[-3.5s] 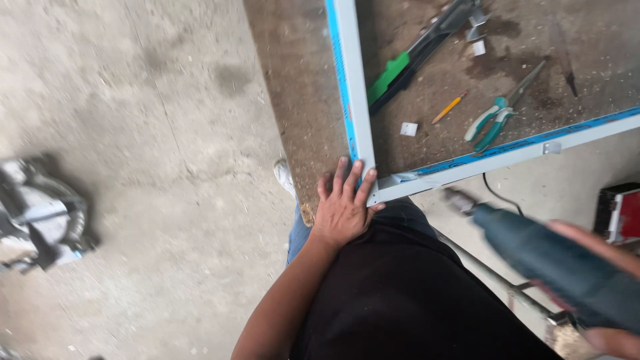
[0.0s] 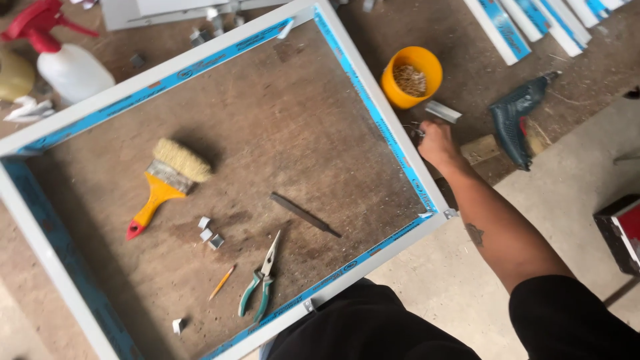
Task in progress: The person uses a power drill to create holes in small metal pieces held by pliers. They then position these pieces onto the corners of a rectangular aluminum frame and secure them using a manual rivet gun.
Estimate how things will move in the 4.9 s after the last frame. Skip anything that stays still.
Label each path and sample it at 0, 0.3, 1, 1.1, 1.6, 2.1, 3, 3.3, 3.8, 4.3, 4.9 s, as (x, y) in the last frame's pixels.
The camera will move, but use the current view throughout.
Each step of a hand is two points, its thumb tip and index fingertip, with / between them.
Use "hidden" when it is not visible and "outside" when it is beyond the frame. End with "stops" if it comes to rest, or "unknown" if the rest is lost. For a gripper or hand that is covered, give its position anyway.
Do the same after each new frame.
handful of silver rivets: (420, 133) (427, 133) (244, 218) (234, 227) (229, 239) stops
single silver rivet: hidden hidden hidden hidden (218, 229) outside outside outside outside outside outside
right hand: (421, 139)/(419, 133) (430, 137)/(426, 130) (246, 225)/(242, 220) (230, 231)/(229, 225) (218, 227)/(218, 223) outside outside outside outside (180, 337)/(162, 337) (179, 331)/(175, 332)

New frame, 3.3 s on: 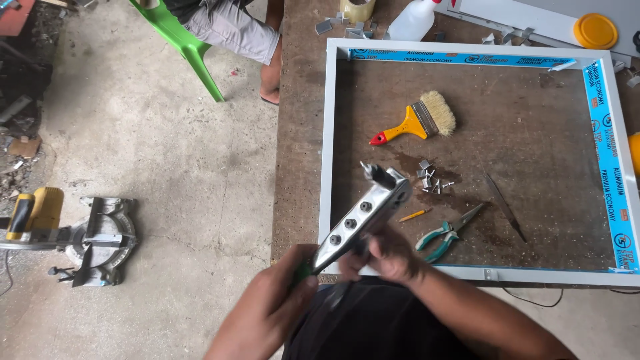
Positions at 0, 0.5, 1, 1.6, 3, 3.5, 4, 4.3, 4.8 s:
manual rivet gun with green handle: (352, 226) (460, 216) outside outside outside (166, 343) (201, 315) (218, 308) (222, 304)
small drilled metal bracket: (367, 224) (367, 224) (367, 224) (363, 222) (331, 266) (330, 266) stops
single silver rivet: (365, 167) (333, 297) outside outside outside (193, 291) (239, 263) (257, 264) (263, 261)
left hand: (319, 277)/(329, 260) (482, 293)/(422, 217) outside/(342, 323) outside outside (143, 354)/(198, 346) (174, 318)/(229, 311) (188, 310)/(243, 309) (211, 304)/(245, 308)
right hand: (377, 226)/(340, 221) (466, 251)/(426, 193) (395, 224)/(383, 216) (369, 226)/(365, 225) (325, 269)/(327, 263) (330, 272)/(332, 261) stops

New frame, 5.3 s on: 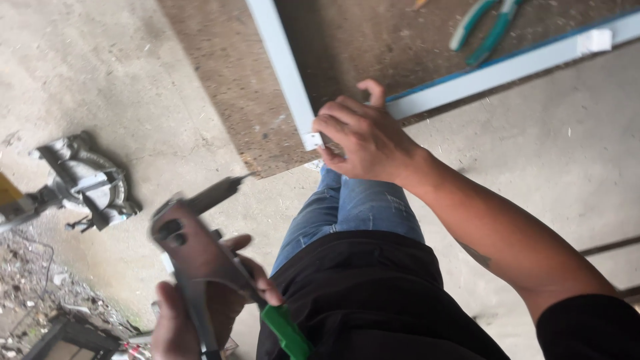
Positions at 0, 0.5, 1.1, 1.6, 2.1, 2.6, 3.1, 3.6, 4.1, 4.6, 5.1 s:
manual rivet gun with green handle: (210, 262) (265, 214) (285, 199) (287, 191) (295, 190) (303, 189) (305, 186) (309, 190) (307, 189) (306, 184) (306, 177)
single silver rivet: (246, 176) (288, 149) hidden hidden hidden hidden hidden hidden hidden hidden hidden
left hand: (155, 292)/(247, 240) (250, 218)/(287, 239) (280, 198)/(293, 228) (288, 193)/(296, 218) (296, 195)/(302, 217) (303, 192)/(313, 213) (303, 184)/(316, 213) (308, 178)/(325, 218) (310, 178)/(324, 215) (314, 178)/(329, 218) (311, 170)/(328, 215)
right hand: (320, 143)/(320, 133) (317, 141)/(316, 134) (314, 141)/(317, 135) (314, 143)/(318, 135) (316, 146)/(320, 134) (316, 150)/(320, 135) (319, 148)/(321, 132) (325, 149)/(319, 132) (344, 227)/(342, 178) (317, 285)/(316, 250) (326, 251)/(304, 251)

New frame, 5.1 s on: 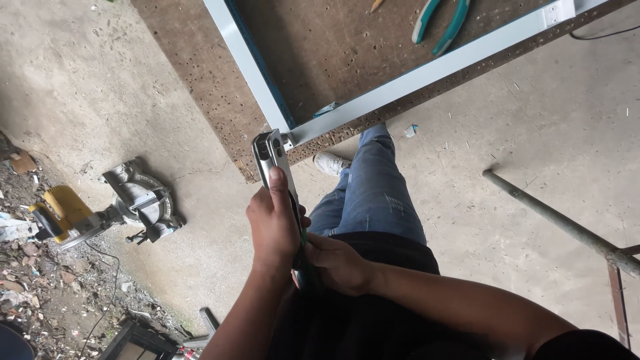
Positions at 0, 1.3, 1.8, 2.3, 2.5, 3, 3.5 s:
manual rivet gun with green handle: (278, 178) (276, 180) (282, 193) (279, 194) (280, 183) (280, 181) (287, 177)
left hand: (270, 170)/(299, 211) (261, 181)/(305, 210) (283, 209)/(288, 223) (265, 186)/(297, 211) (251, 178)/(307, 207) (255, 172)/(305, 210) (266, 175)/(304, 202)
right hand: (306, 246)/(288, 248) (305, 214)/(270, 224) (306, 221)/(291, 257) (303, 212)/(298, 254) (309, 212)/(303, 246) (305, 221)/(304, 202) (292, 254)/(311, 229)

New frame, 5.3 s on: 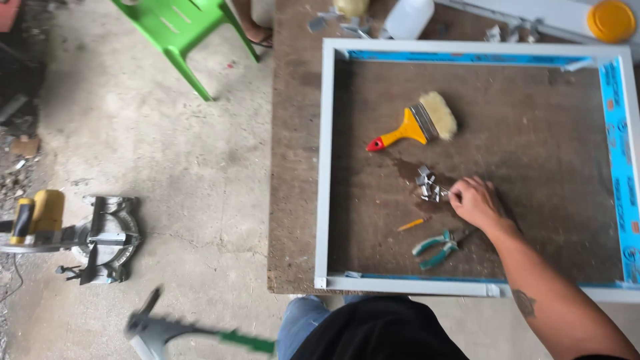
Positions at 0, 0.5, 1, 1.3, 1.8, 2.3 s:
single silver rivet: hidden hidden (446, 188) (360, 171) (202, 246) (209, 243)
right hand: (450, 192)/(455, 191) (469, 168)/(473, 164) (458, 190)/(452, 191) (365, 175)/(363, 177) (224, 239)/(208, 240) (232, 234)/(217, 239)

